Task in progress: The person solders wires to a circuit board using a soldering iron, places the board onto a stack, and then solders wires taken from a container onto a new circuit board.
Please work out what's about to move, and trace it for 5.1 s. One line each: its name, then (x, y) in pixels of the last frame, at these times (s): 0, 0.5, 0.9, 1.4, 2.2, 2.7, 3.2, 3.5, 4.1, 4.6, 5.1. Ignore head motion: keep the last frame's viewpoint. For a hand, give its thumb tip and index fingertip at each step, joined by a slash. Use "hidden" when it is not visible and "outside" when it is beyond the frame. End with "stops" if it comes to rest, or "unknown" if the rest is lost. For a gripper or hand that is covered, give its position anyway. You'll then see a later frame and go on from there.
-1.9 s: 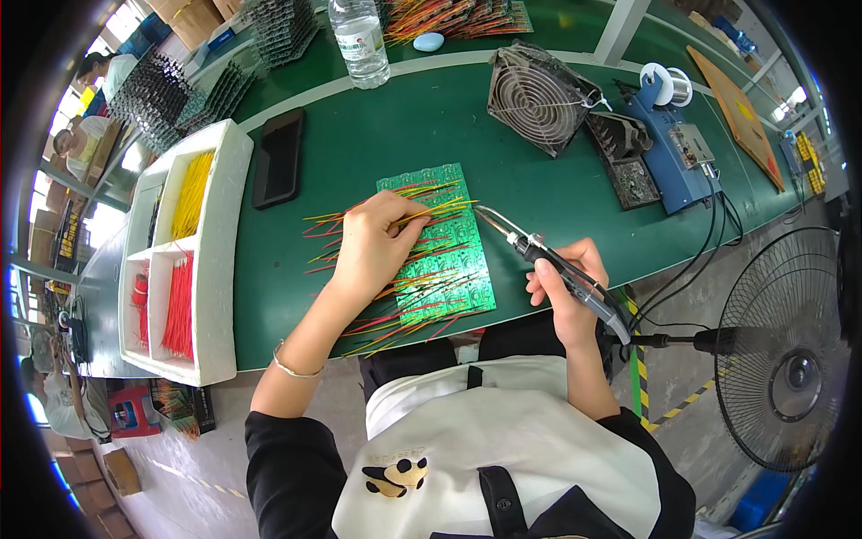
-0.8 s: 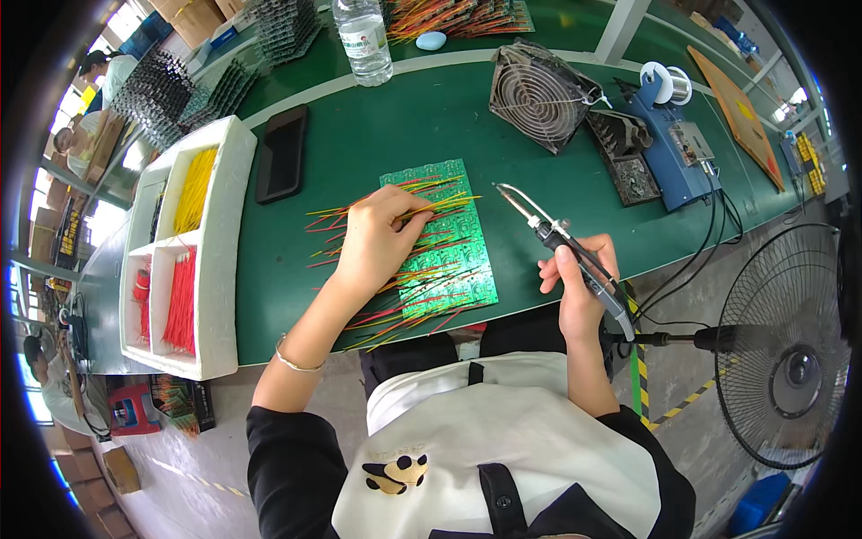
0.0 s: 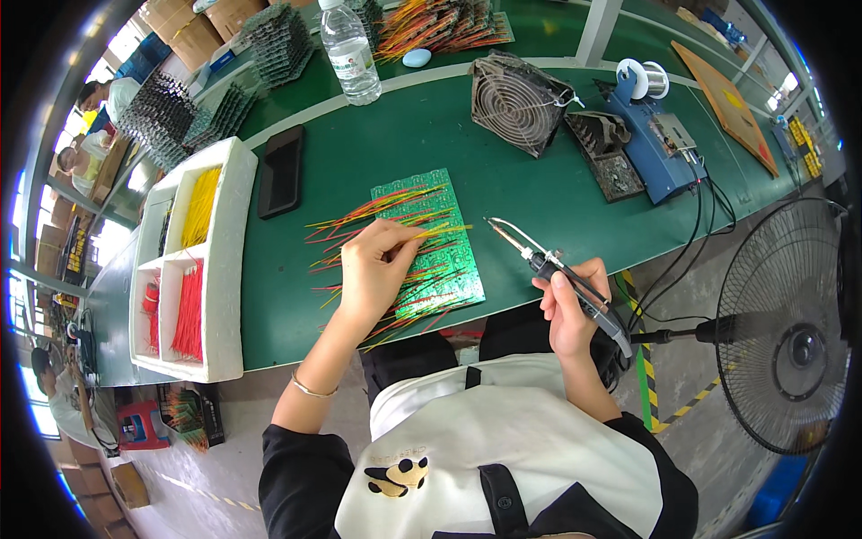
soldering iron with solder feeder: (559, 274) (547, 284) (542, 283) (539, 284) (545, 274) (568, 265) (573, 267) (569, 268) (554, 271) (551, 271) (546, 276)
green circuit board: (430, 244) (430, 244) (430, 244) (430, 244) (430, 244) (427, 241) (426, 218) stops
small bunch of yellow wires: (428, 233) (430, 239) (429, 239) (427, 240) (429, 237) (452, 282) (434, 241) (422, 236) (427, 242) stops
left hand: (415, 240)/(417, 229) (416, 245)/(419, 234) (415, 246)/(420, 233) (414, 245)/(419, 232) (416, 244)/(420, 232) (434, 287)/(442, 265) (413, 255)/(425, 230) (411, 251)/(412, 236) (413, 256)/(425, 239) (417, 254)/(423, 246) (417, 255)/(423, 246)
right hand: (559, 272)/(567, 280) (541, 285)/(553, 285) (535, 282)/(546, 285) (531, 284)/(543, 286) (541, 278)/(551, 280) (569, 266)/(576, 273) (574, 266)/(580, 272) (564, 268)/(573, 270) (550, 267)/(559, 271) (545, 273)/(557, 274) (538, 279)/(550, 276)

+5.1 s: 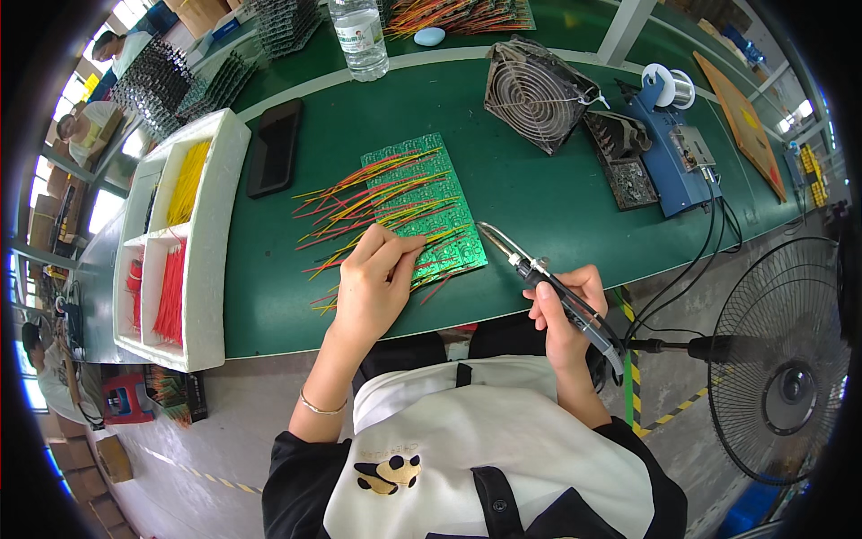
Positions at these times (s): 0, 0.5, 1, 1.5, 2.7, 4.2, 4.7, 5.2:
soldering iron with solder feeder: (550, 284) (546, 284) (546, 285) (554, 284) (569, 302) (563, 305) (564, 306) (564, 298)
small bunch of yellow wires: (430, 237) (429, 237) (429, 236) (428, 238) (454, 265) (457, 263) (457, 263) (451, 259)
left hand: (413, 249)/(420, 241) (412, 251)/(419, 242) (410, 249)/(418, 242) (410, 249)/(418, 241) (445, 275)/(452, 266) (447, 274)/(450, 265) stops
right hand: (541, 287)/(554, 284) (537, 287)/(550, 287) (535, 288)/(550, 289) (550, 282)/(559, 286) (566, 302)/(577, 306) (563, 304)/(575, 310) (565, 305)/(576, 310) (568, 298)/(577, 303)

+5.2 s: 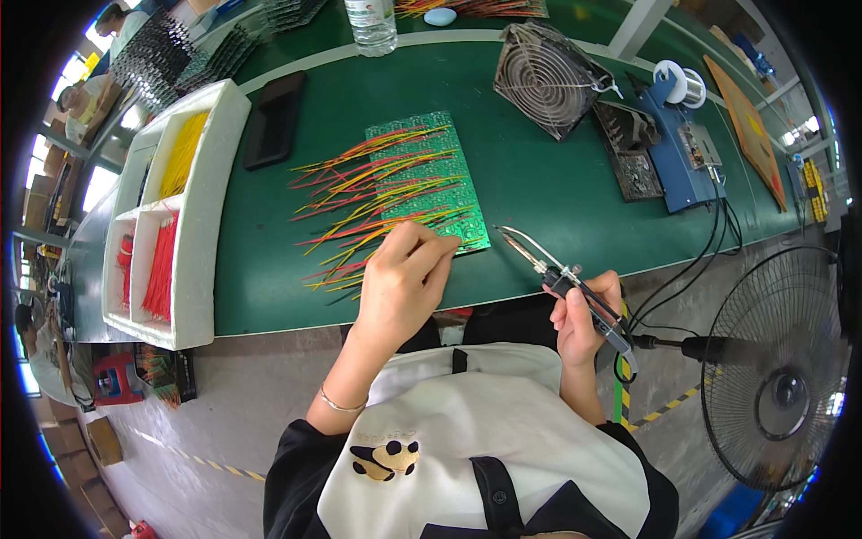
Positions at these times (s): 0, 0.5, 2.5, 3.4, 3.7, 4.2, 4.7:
soldering iron with solder feeder: (571, 288) (615, 212) hidden (603, 203) (606, 207) (603, 202) (609, 212)
small bunch of short red wires: hidden hidden (139, 241) (138, 238) (142, 243) (128, 235) (121, 241)
left hand: (449, 254)/(455, 244) (222, 228)/(219, 218) (136, 239)/(143, 235) (135, 237)/(143, 236) (142, 238)/(149, 244) (124, 232)/(131, 234) (119, 236)/(125, 248)
right hand: (575, 289)/(583, 295) (619, 210)/(616, 225) unknown

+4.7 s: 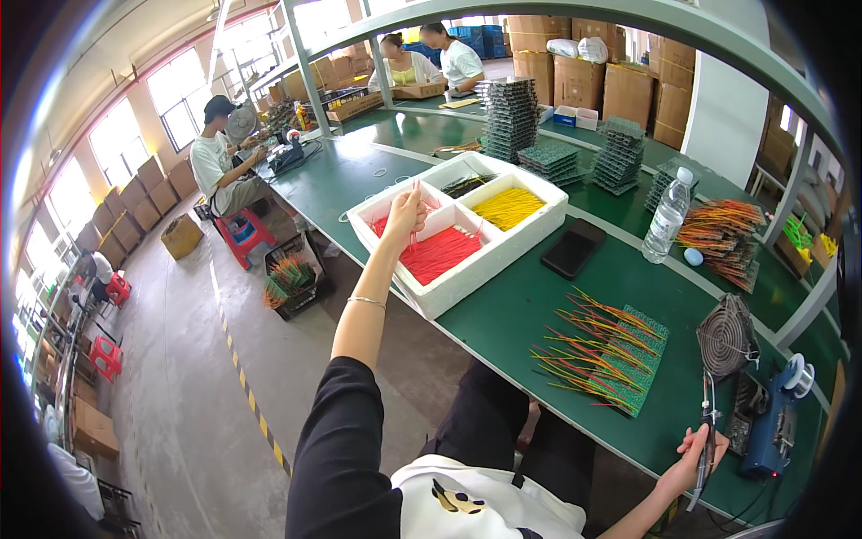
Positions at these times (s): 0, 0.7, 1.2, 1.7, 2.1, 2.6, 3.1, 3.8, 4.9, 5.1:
soldering iron with solder feeder: (708, 431) (700, 432) (694, 427) (689, 418) (684, 422) (682, 419) (676, 416) (678, 417) (692, 422) (697, 421)
small bunch of short red wires: (416, 195) (467, 199) (630, 291) (644, 337) (642, 353) (640, 353) (642, 354) (642, 355) (651, 342) (656, 323)
left hand: (418, 191)/(415, 203) (477, 197)/(478, 197) (630, 303)/(625, 301) (640, 340)/(645, 338) (634, 350)/(643, 349) (629, 348)/(640, 348) (633, 351)/(641, 349) (629, 352)/(642, 349) (640, 349)/(645, 333) (647, 330)/(647, 317)
right hand: (708, 426)/(702, 436) (700, 429)/(698, 438) (692, 428)/(696, 436) (690, 416)/(691, 427) (685, 419)/(684, 431) (680, 418)/(684, 428) (674, 414)/(677, 424) (678, 415)/(680, 424) (694, 421)/(692, 426) (698, 421)/(695, 429)

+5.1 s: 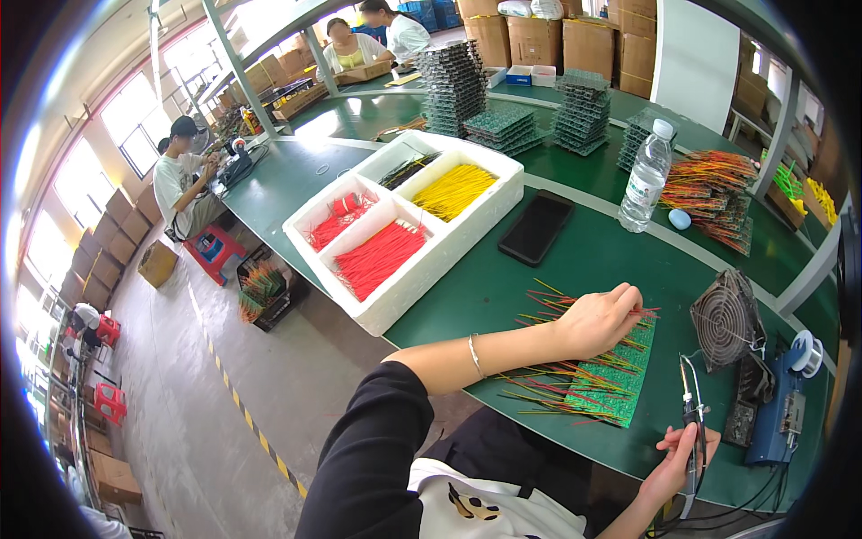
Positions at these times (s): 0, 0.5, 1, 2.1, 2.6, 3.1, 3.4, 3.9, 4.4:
soldering iron with solder feeder: (695, 424) (686, 420) (675, 415) (668, 408) stops
small bunch of short red wires: (644, 314) (625, 315) (628, 331) stops
left hand: (634, 323)/(632, 308) (616, 321)/(617, 315) (616, 329)/(623, 327) stops
right hand: (695, 425)/(692, 433) (684, 420)/(685, 427) (672, 413)/(677, 417) (664, 404)/(669, 407) stops

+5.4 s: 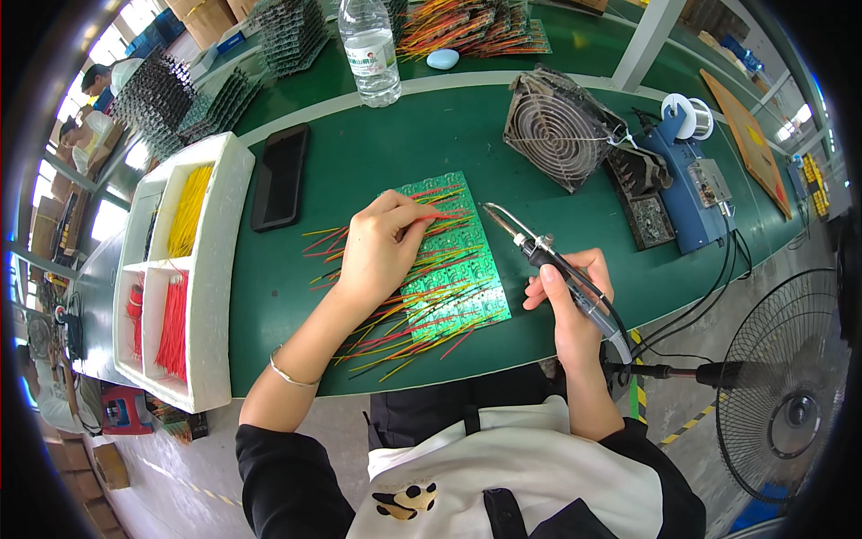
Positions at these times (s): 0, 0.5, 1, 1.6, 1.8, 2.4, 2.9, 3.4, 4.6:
soldering iron with solder feeder: (554, 265) (580, 285) (564, 296) (560, 297) (560, 301) (556, 302) (574, 293) (580, 294) (567, 295)
small bunch of short red wires: (440, 214) (453, 223) (459, 249) (455, 250) (455, 247) (454, 247) (456, 245) (480, 258) (451, 247)
left hand: (421, 222)/(433, 213) (426, 229)/(438, 222) (444, 252)/(450, 244) (439, 253)/(445, 245) (439, 251)/(444, 244) (440, 252)/(444, 245) (441, 250)/(445, 243) (456, 269)/(448, 268) (435, 255)/(435, 248)
right hand: (545, 269)/(556, 265) (573, 289)/(583, 285) (561, 298)/(571, 297) (555, 305)/(567, 297) (554, 306)/(566, 301) (550, 304)/(562, 305) (572, 298)/(581, 297) (583, 296)/(589, 299) (564, 298)/(580, 298)

